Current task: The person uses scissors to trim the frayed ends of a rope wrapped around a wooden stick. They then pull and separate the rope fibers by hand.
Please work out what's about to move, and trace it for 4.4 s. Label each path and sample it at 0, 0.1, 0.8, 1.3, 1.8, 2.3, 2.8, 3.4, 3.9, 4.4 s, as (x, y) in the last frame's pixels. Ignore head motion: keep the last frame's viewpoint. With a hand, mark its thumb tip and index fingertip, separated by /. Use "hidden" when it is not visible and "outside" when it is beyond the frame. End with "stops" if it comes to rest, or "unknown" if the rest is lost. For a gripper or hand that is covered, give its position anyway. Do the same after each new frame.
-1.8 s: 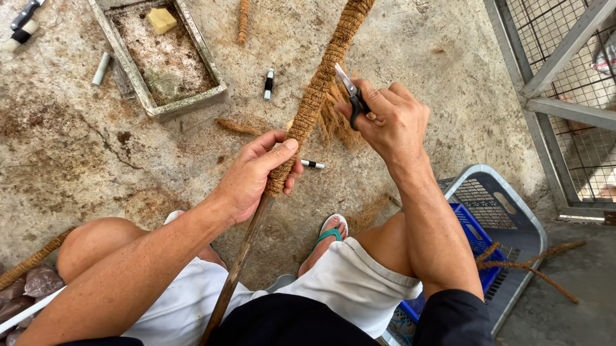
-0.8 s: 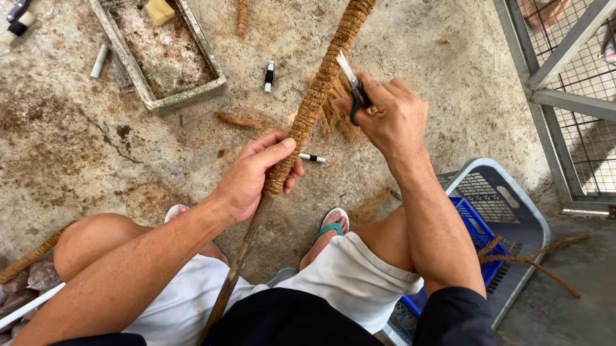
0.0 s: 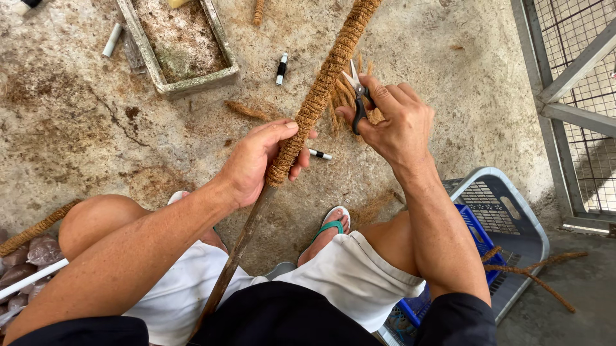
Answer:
wooden stick wrapped in brown coir rope: (286, 158) (286, 158) (284, 158) (283, 154) (279, 157) (279, 153) (283, 151) (284, 147) (284, 144) (274, 134)
black-handled scissors: (360, 92) (358, 92) (356, 91) (357, 91) (349, 98) (342, 103) (335, 105) (338, 106) (328, 107) (302, 125)
left hand: (289, 124)/(313, 133) (288, 123)/(312, 134) (297, 128)/(304, 134) (293, 125)/(301, 130) (286, 121)/(308, 129) (289, 120)/(298, 125) (294, 124)/(301, 123) (290, 127)/(300, 116) (296, 125)/(297, 110) (300, 118)/(303, 93)
right hand: (342, 109)/(361, 78) (338, 105)/(359, 75) (348, 96)/(363, 71) (346, 94)/(362, 76) (337, 102)/(350, 86) (329, 116)/(344, 90) (323, 121)/(342, 88) (328, 111)/(343, 93) (323, 124)/(336, 93) (299, 144)/(317, 133)

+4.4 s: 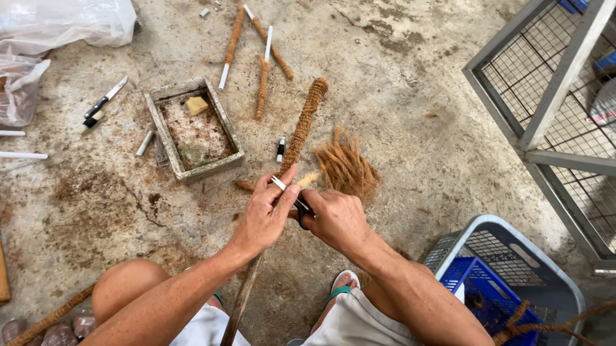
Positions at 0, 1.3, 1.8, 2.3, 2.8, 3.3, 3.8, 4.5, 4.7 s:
wooden stick wrapped in brown coir rope: (272, 207) (287, 218) (283, 220) (282, 219) (283, 216) (286, 216) (284, 218) (287, 220) (288, 222)
black-handled scissors: (295, 197) (331, 176) (330, 175) (333, 174) (333, 174) (328, 174) (343, 166) stops
left hand: (292, 192)/(295, 172) (299, 206)/(294, 174) (297, 208)/(289, 175) (298, 208)/(290, 175) (293, 205)/(290, 176) (295, 207)/(291, 175) (300, 216)/(292, 181) (299, 223)/(295, 191) (300, 227)/(296, 195)
right hand: (294, 212)/(309, 203) (338, 201)/(338, 169) (337, 199)/(335, 167) (341, 192)/(339, 169) (336, 195)/(336, 169) (335, 199)/(336, 170) (349, 189)/(347, 160) stops

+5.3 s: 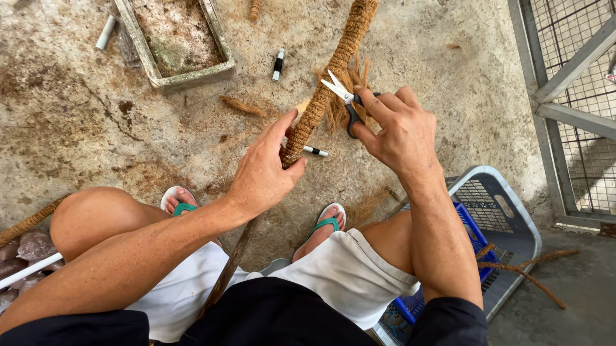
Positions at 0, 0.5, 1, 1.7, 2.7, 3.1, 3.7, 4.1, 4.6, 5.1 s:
black-handled scissors: (349, 99) (357, 96) (363, 92) (359, 95) (350, 98) (362, 86) stops
left hand: (303, 160)/(292, 110) (298, 157)/(296, 120) (302, 159)/(296, 115) (300, 158)/(296, 115) (301, 153)/(293, 114) (302, 153)/(294, 117) (305, 152)/(295, 119) (304, 157)/(294, 122) (304, 162)/(296, 125) (300, 160)/(299, 127)
right hand: (359, 127)/(360, 95) (365, 117)/(363, 89) (365, 121)/(372, 84) (364, 121)/(367, 93) (357, 130)/(360, 96) (366, 113)/(371, 81) (365, 108)/(367, 84) (365, 111)/(367, 84) (367, 117)/(368, 92) (368, 114)/(369, 89)

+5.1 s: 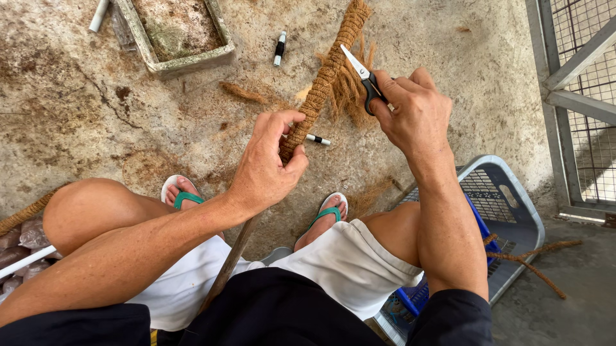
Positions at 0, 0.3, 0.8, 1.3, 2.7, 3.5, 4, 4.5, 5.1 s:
black-handled scissors: (366, 76) (362, 79) (368, 75) (379, 64) (381, 62) (377, 66) (382, 63) (379, 65) (373, 66)
left hand: (302, 149)/(301, 115) (304, 151)/(297, 102) (302, 154)/(298, 111) (302, 154)/(299, 111) (304, 158)/(301, 117) (307, 162)/(304, 119) (308, 161)/(306, 117) (306, 160)/(303, 120) (302, 155)/(298, 115)
right hand: (372, 102)/(375, 76) (367, 110)/(372, 77) (373, 99)/(376, 72) (379, 86)/(388, 60) (373, 95)/(387, 57) (375, 99)/(388, 66) (382, 87)/(387, 64) (378, 92)/(386, 67) (373, 96)/(382, 62)

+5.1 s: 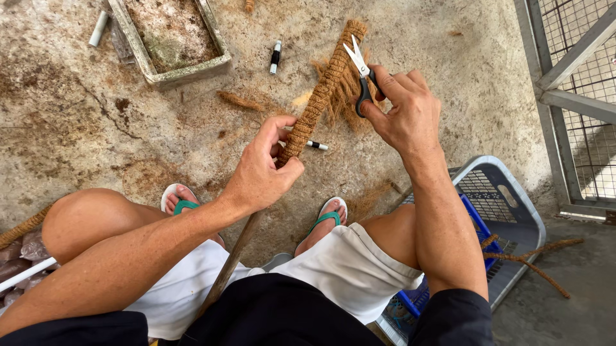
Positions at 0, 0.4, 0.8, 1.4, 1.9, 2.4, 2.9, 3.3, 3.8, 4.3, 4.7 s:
black-handled scissors: (365, 73) (366, 71) (367, 72) (362, 82) (347, 93) (348, 91) (346, 94) (346, 91) (339, 101) stops
left hand: (298, 161)/(293, 122) (299, 161)/(294, 123) (299, 163)/(296, 126) (294, 156)/(296, 123) (295, 156)/(291, 120) (297, 156)/(291, 120) (297, 156)/(289, 117) (296, 156)/(290, 117) (295, 153)/(287, 114) stops
right hand: (366, 102)/(374, 69) (365, 101)/(374, 70) (368, 96)/(375, 69) (364, 108)/(368, 79) (356, 119)/(353, 87) (355, 117)/(357, 87) (354, 124)/(353, 84) (353, 115)/(352, 88) (349, 122)/(347, 98) stops

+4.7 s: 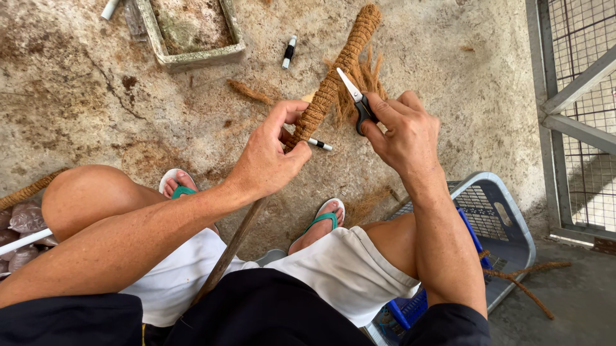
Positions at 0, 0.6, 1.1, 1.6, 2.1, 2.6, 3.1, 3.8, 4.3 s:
wooden stick wrapped in brown coir rope: (295, 140) (297, 138) (295, 136) (293, 153) (283, 183) (270, 178) stops
black-handled scissors: (359, 98) (348, 113) (348, 109) (392, 89) (397, 81) (362, 93) (369, 90) (363, 93) (359, 97)
left hand: (304, 145)/(304, 106) (304, 143)/(305, 102) (302, 142)/(302, 101) (306, 132)/(311, 120) (320, 134)/(329, 128) (314, 125)/(313, 115) (309, 123)/(317, 124) (311, 126)/(312, 117) (312, 128)/(307, 116)
right hand: (365, 122)/(366, 96) (355, 141)/(356, 104) (354, 130)/(356, 104) (371, 98)/(383, 75) (364, 94)/(381, 75) (363, 125)/(374, 80) (352, 121)/(374, 79) (366, 121)/(377, 81) (361, 115)/(368, 90)

